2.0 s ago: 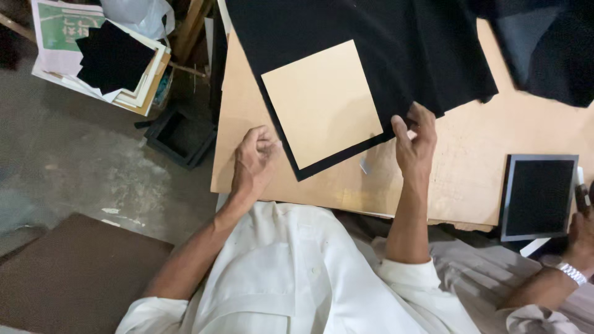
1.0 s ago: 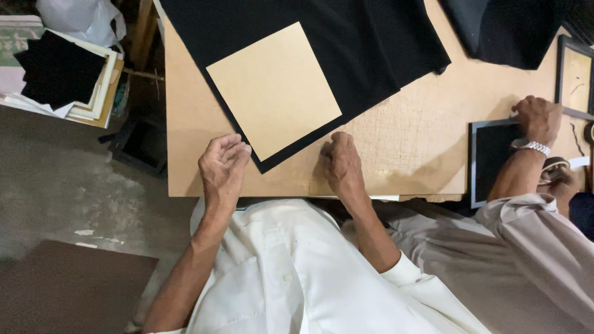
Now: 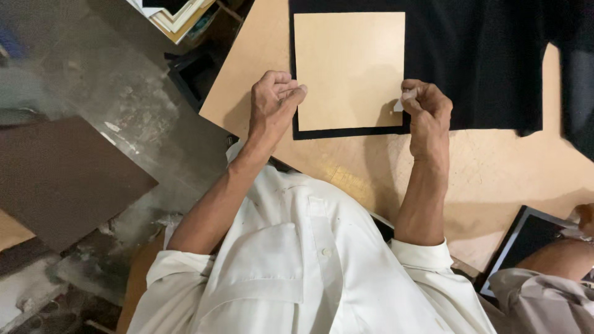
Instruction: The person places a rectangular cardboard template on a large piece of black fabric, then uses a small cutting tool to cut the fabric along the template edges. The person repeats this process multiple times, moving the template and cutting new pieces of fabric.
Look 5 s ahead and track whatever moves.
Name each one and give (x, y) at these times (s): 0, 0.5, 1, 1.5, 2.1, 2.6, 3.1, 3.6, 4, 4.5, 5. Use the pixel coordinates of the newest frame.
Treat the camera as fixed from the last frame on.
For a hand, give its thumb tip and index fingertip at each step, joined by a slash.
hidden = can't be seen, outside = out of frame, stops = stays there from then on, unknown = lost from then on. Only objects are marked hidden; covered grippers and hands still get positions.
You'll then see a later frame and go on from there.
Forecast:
tan square cardboard template: (350, 71) (343, 72) (342, 72) (337, 76) (334, 73) stops
small metal cutting blade: (402, 102) (397, 104) (393, 103) (389, 108) (389, 104) (433, 92) (422, 56) outside outside outside hidden
left hand: (302, 88)/(289, 77) (296, 91)/(283, 81) (296, 90)/(285, 78) (290, 92)/(279, 81) (286, 90)/(277, 79) (280, 76)/(265, 53) (354, 87)/(357, 41) (362, 83)/(358, 31) (351, 63)/(352, 22) (349, 66)/(350, 14) (347, 59)/(346, 4)
right hand: (404, 94)/(402, 88) (400, 96)/(397, 86) (397, 97)/(393, 92) (391, 102)/(391, 90) (394, 99)/(390, 93) (437, 86)/(441, 84) (415, 63)/(422, 57) outside outside outside outside

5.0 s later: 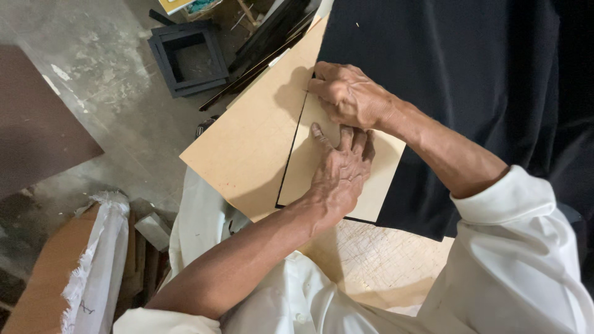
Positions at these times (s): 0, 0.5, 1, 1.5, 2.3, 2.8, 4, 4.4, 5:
tan square cardboard template: (342, 161) (342, 161) (342, 161) (342, 161) (342, 161) (342, 161) (342, 161) (342, 161) (325, 175)
small metal cutting blade: hidden hidden hidden hidden (412, 135) (411, 131) (383, 266) (383, 271) (383, 271)
left hand: (352, 179)/(366, 130) (353, 175)/(367, 133) (355, 178)/(376, 135) (355, 183)/(374, 141) (339, 213)/(380, 150) (339, 208)/(376, 149) (332, 219)/(371, 155) (340, 67)/(311, 47) (315, 152)/(312, 123)
right hand: (325, 100)/(312, 91) (366, 117)/(369, 111) (420, 132)/(413, 128) (435, 143)/(431, 138) (409, 144)/(414, 136) (406, 141)/(410, 136) (383, 268)/(393, 269) (341, 220)/(368, 215) (340, 197)/(381, 195)

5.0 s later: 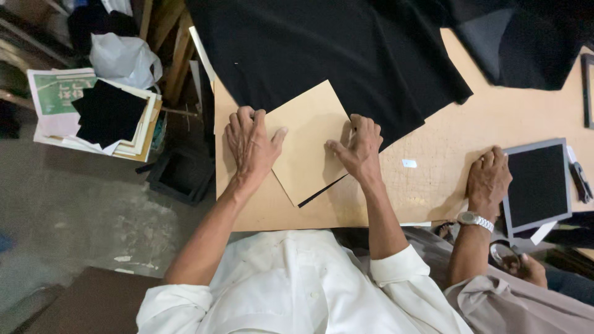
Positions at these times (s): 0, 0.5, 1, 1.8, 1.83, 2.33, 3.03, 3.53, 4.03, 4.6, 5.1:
tan square cardboard template: (311, 143) (382, 92) (432, 50) stops
small metal cutting blade: (409, 163) (409, 163) (409, 163) (404, 163) (405, 163) (379, 180) (343, 193) hidden hidden (338, 172) (351, 158)
large black fabric sheet: (329, 51) (329, 51) (329, 51) (329, 51) (329, 51) (329, 51) (291, 53) (357, 39) (385, 13) (263, 24) (273, 27)
square black fabric piece: hidden (311, 163) (307, 132) (304, 159) (304, 159) (304, 159) (298, 159) (307, 145) (342, 108) (347, 107) (355, 108)
left hand: (285, 134)/(266, 119) (294, 156)/(284, 144) (320, 181)/(322, 176) (254, 136)/(237, 120) (255, 135)/(237, 119) (238, 104)/(222, 94) (220, 49)/(205, 53) (267, 51)/(261, 39) unknown
right hand: (329, 145)/(352, 118) (420, 117)/(429, 111) (409, 165)/(423, 154) (411, 167)/(410, 161) (411, 168)/(411, 161) (379, 182)/(381, 177) (335, 190)/(343, 187) (356, 152)/(362, 143) (394, 102)/(401, 97) (335, 175)/(336, 174) (348, 156)/(355, 146)

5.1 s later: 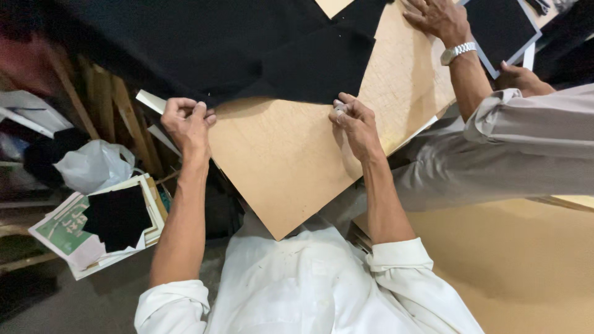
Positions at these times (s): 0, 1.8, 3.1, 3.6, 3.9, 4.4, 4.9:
small metal cutting blade: (340, 109) hidden (361, 180) (344, 193) (334, 184) (330, 171) (325, 176)
large black fabric sheet: (204, 46) (284, 18) (204, 83) stops
square black fabric piece: (316, 65) (339, 118) (342, 129) (344, 125) (345, 123) (350, 127) (350, 127)
left hand: (203, 102)/(196, 101) (286, 103)/(272, 92) (308, 128)/(310, 121) unknown
right hand: (336, 109)/(336, 97) (363, 149)/(365, 145) (352, 183)/(371, 173) (342, 198)/(350, 186) (336, 189)/(336, 184) (329, 176)/(332, 176) (323, 182)/(324, 178)

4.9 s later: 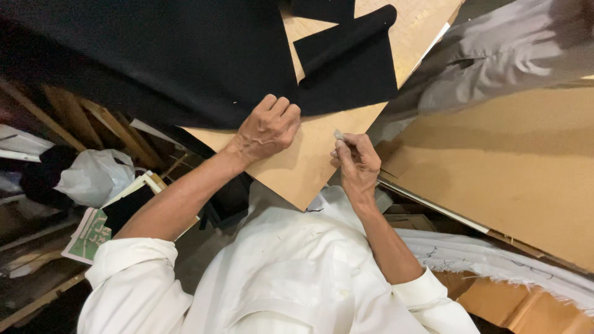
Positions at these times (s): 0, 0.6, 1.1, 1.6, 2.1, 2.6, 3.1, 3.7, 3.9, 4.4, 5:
small metal cutting blade: (339, 136) (324, 113) (308, 98) (297, 90) (289, 87) (282, 86) (283, 108) (380, 82) (435, 3) outside outside
square black fabric piece: (348, 63) (348, 63) (348, 63) (348, 63) (348, 63) (348, 63) (348, 63) (343, 47) (395, 38) (370, 75) (343, 41)
left hand: (293, 118)/(285, 123) (295, 112)/(313, 91) (292, 117)/(312, 77) (286, 113)/(304, 71) (280, 111)/(296, 69) (275, 109)/(291, 67) (270, 112)/(288, 67) (306, 78)/(301, 22) (353, 68)/(354, 26) (385, 13)/outside outside
right hand: (339, 144)/(339, 139) (324, 121)/(325, 121) (309, 108)/(312, 100) (298, 100)/(298, 93) (291, 95)/(292, 91) (283, 94)/(286, 95) (285, 121)/(286, 119) (379, 91)/(385, 84) (430, 13)/(439, 1) outside outside

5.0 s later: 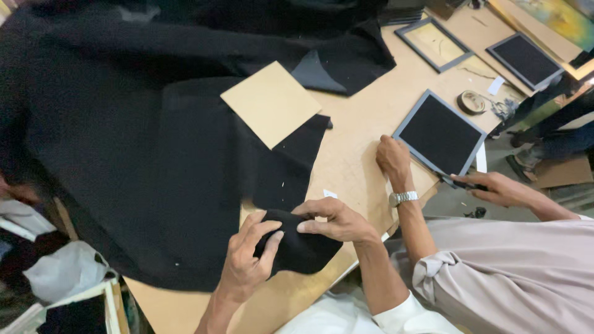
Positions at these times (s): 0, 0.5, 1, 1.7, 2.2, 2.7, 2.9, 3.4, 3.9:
tan square cardboard template: (272, 104) (272, 104) (272, 104) (272, 104) (272, 104) (272, 104) (272, 104) (252, 168) (188, 203)
large black fabric sheet: (158, 148) (158, 148) (158, 148) (166, 201) (135, 229) (126, 247) (140, 254) stops
square black fabric piece: (297, 243) (314, 72) hidden hidden hidden hidden hidden hidden hidden
left hand: (277, 236)/(272, 220) (169, 244)/(138, 236) (143, 293)/(115, 303) (130, 267)/(118, 276) outside outside (43, 316)/(36, 319) (243, 223)/(218, 217) (158, 269)/(152, 261)
right hand: (302, 229)/(295, 214) (315, 26)/(312, 18) (319, 3)/outside (286, 225)/(290, 198) (266, 285)/(262, 279) outside/(205, 318) (282, 206)/(291, 186) (281, 194)/(288, 177) (277, 142)/(278, 139)

